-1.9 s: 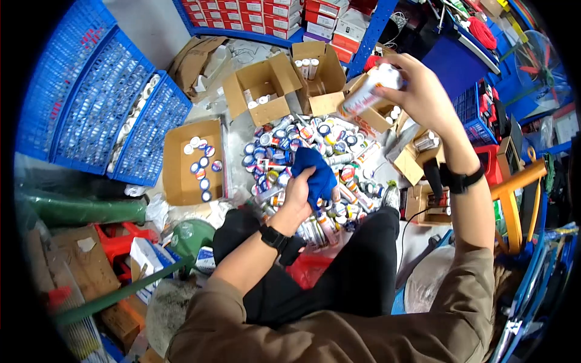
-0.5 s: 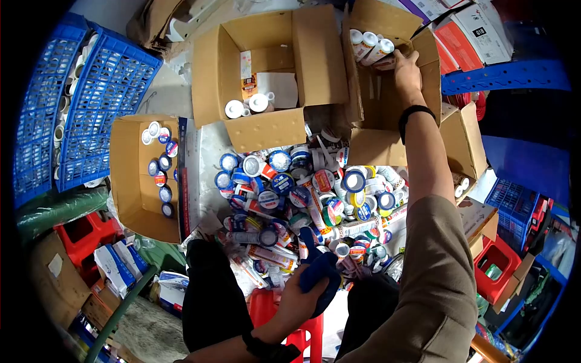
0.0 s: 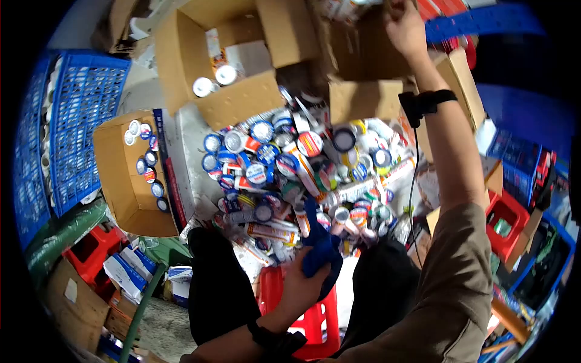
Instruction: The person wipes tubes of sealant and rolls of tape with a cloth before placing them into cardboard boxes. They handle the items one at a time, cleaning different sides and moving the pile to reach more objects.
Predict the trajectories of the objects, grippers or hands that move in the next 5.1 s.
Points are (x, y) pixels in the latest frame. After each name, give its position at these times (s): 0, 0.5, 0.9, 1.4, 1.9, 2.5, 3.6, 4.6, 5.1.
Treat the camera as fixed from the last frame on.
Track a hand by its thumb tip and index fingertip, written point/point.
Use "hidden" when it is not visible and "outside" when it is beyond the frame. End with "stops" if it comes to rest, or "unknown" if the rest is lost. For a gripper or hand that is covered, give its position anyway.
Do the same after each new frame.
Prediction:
blue cloth: (321, 251) (322, 283) (331, 288) (332, 287) outside hidden outside outside outside
white sealant tube with giraffe pattern: (399, 173) (399, 173) (401, 174) (409, 177) (457, 323) hidden hidden outside outside
left hand: (328, 261)/(321, 248) (327, 288)/(325, 277) (337, 292)/(335, 280) (337, 294)/(334, 279) outside unknown
right hand: (391, 12)/(397, 3) (420, 159)/(419, 156) (394, 176)/(401, 178) (401, 186)/(403, 187) (455, 335)/(460, 320) outside unknown

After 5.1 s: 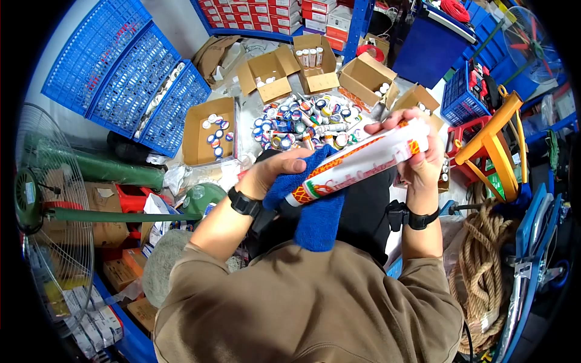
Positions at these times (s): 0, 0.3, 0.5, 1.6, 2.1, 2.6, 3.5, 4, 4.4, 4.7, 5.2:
blue cloth: (313, 200) (293, 128) (299, 110) (298, 151) (247, 102) (288, 147) (313, 143) (289, 111) (258, 101) (252, 93) (246, 96)
white sealant tube with giraffe pattern: (356, 163) (336, 111) (302, 99) (359, 135) (293, 133) (295, 117) (327, 118) (296, 88) (265, 53) (264, 57) (275, 75)
left hand: (302, 163)/(336, 161) (250, 119)/(303, 94) (253, 110)/(299, 84) (310, 168)/(309, 125) (217, 93)/(259, 77) (262, 122)/(306, 116) (311, 123)/(329, 122) (285, 96)/(300, 100) (260, 95)/(267, 103) (257, 88)/(261, 95) (252, 89)/(255, 96)
right hand: (421, 157)/(402, 106) (401, 124)/(386, 99) (339, 143)/(352, 118) (389, 139)/(396, 98) (334, 144)/(323, 144) (334, 143)/(305, 136) (383, 102)/(375, 106) (306, 59)/(305, 56) (267, 36)/(276, 34) (265, 54)/(273, 46) (273, 76)/(279, 72)

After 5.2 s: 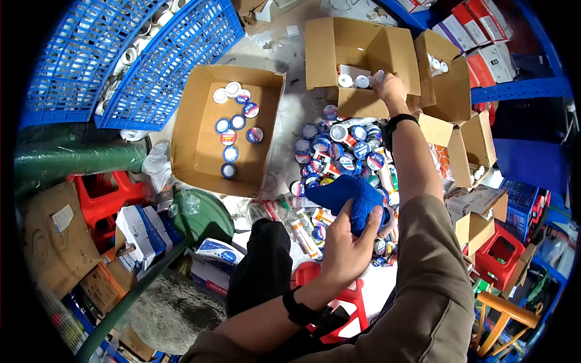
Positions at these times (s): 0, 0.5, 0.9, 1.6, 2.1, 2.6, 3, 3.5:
blue cloth: (352, 198) (352, 197) (368, 212) (342, 200) (433, 296) outside outside outside
white tape roll: (339, 132) (339, 132) (339, 132) (341, 129) (462, 270) outside outside outside
left hand: (379, 207)/(371, 206) (384, 207)/(377, 210) (400, 231)/(393, 220) (375, 220)/(366, 196) (432, 339)/(454, 288) unknown
right hand: (373, 79)/(385, 76) (377, 84)/(385, 81) (357, 150)/(358, 139) (337, 137)/(346, 119) (471, 304)/(470, 255) unknown

